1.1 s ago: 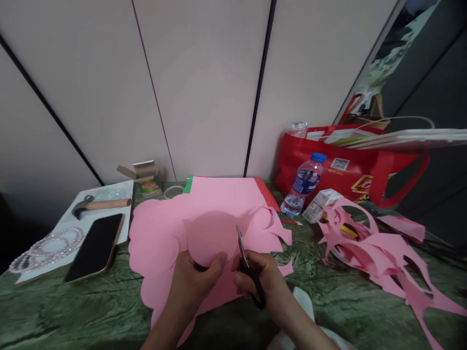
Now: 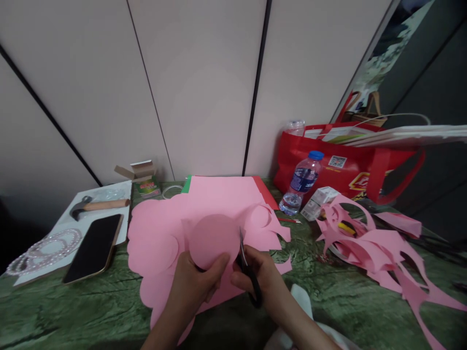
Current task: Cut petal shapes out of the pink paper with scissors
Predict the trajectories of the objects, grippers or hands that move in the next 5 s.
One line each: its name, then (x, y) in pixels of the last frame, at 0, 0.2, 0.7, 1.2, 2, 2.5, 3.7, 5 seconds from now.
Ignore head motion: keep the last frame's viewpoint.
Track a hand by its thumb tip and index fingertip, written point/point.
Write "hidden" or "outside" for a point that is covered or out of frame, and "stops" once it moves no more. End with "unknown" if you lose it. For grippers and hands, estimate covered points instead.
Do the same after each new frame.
left hand: (228, 254)/(218, 290) (228, 254)/(217, 287) (224, 253)/(211, 281) (224, 251)/(211, 284) (219, 244)/(215, 275) (227, 252)/(216, 286) (223, 250)/(215, 280) (223, 246)/(212, 278)
right hand: (224, 281)/(238, 271) (225, 282)/(237, 271) (225, 277)/(232, 268) (224, 274)/(232, 269) (224, 273)/(234, 274) (224, 280)/(237, 270) (223, 282)/(234, 268) (226, 269)/(235, 269)

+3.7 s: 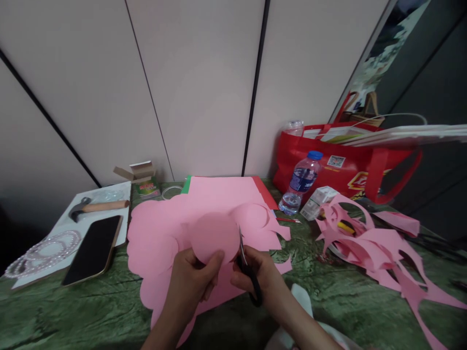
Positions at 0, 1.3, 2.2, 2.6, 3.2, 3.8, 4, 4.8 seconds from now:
black-handled scissors: (245, 264) (247, 263) (263, 252) (255, 255) (244, 267) stops
round pink paper petal: (215, 239) (216, 236) (226, 243) (213, 241) stops
left hand: (224, 250)/(216, 280) (224, 247)/(213, 278) (234, 255)/(231, 284) (224, 249)/(226, 262) (227, 250)/(227, 271) (227, 247)/(231, 268) (227, 248)/(231, 267) (227, 249)/(228, 275)
right hand: (224, 282)/(234, 269) (227, 269)/(235, 269) (238, 254)/(248, 247) (233, 260)/(238, 250) (227, 282)/(232, 273) (225, 287)/(233, 272) stops

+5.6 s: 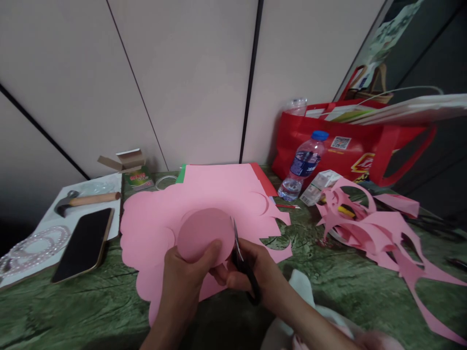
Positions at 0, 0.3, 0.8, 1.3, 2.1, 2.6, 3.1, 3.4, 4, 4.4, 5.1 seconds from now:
black-handled scissors: (241, 259) (241, 259) (240, 259) (240, 259) (243, 255) (256, 245) (241, 257) (241, 257) (261, 241) (247, 252) (241, 257)
round pink paper petal: (206, 236) (205, 236) (203, 233) (204, 235) (203, 234) (217, 241) (208, 235) (207, 237) (215, 242) (207, 232) (208, 235)
left hand: (220, 240)/(224, 273) (221, 240)/(224, 274) (220, 238)/(216, 277) (221, 240)/(214, 283) (219, 240)/(208, 281) (226, 244)/(230, 261) (220, 240)/(220, 268) (220, 242)/(217, 269) (225, 245)/(225, 269) (218, 238)/(219, 261) (218, 242)/(215, 266)
right hand: (220, 286)/(229, 265) (220, 284)/(229, 267) (218, 286)/(228, 264) (219, 287)/(228, 266) (222, 268)/(230, 264) (229, 249)/(241, 242) (220, 280)/(231, 265) (221, 282)/(231, 264) (238, 237)/(244, 236) (223, 260)/(234, 255) (221, 279)/(232, 264)

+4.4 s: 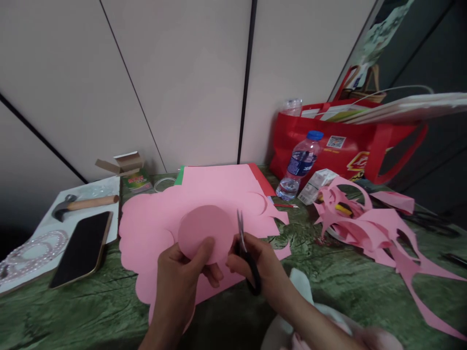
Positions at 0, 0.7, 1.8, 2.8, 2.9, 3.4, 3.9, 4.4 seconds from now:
black-handled scissors: (245, 252) (240, 257) (247, 250) (256, 238) (256, 238) (254, 239) (250, 237) (225, 302)
round pink paper petal: (206, 233) (207, 236) (216, 241) (163, 212) (154, 214) hidden hidden hidden
pink paper sheet with cut edges: (232, 247) (232, 247) (232, 247) (232, 247) (232, 247) (223, 251) (228, 244) (192, 236)
left hand: (217, 239)/(218, 262) (217, 243)/(214, 266) (220, 241)/(218, 257) (168, 218)/(169, 215) (174, 219)/(169, 211) (171, 223)/(169, 221) (199, 233)/(200, 235) (168, 217)/(167, 220)
right hand: (222, 260)/(233, 255) (220, 279)/(231, 264) (224, 258)/(234, 252) (238, 234)/(242, 232) (238, 233)/(243, 231) (239, 229)/(237, 230) (235, 229)/(233, 227) outside/(205, 318)

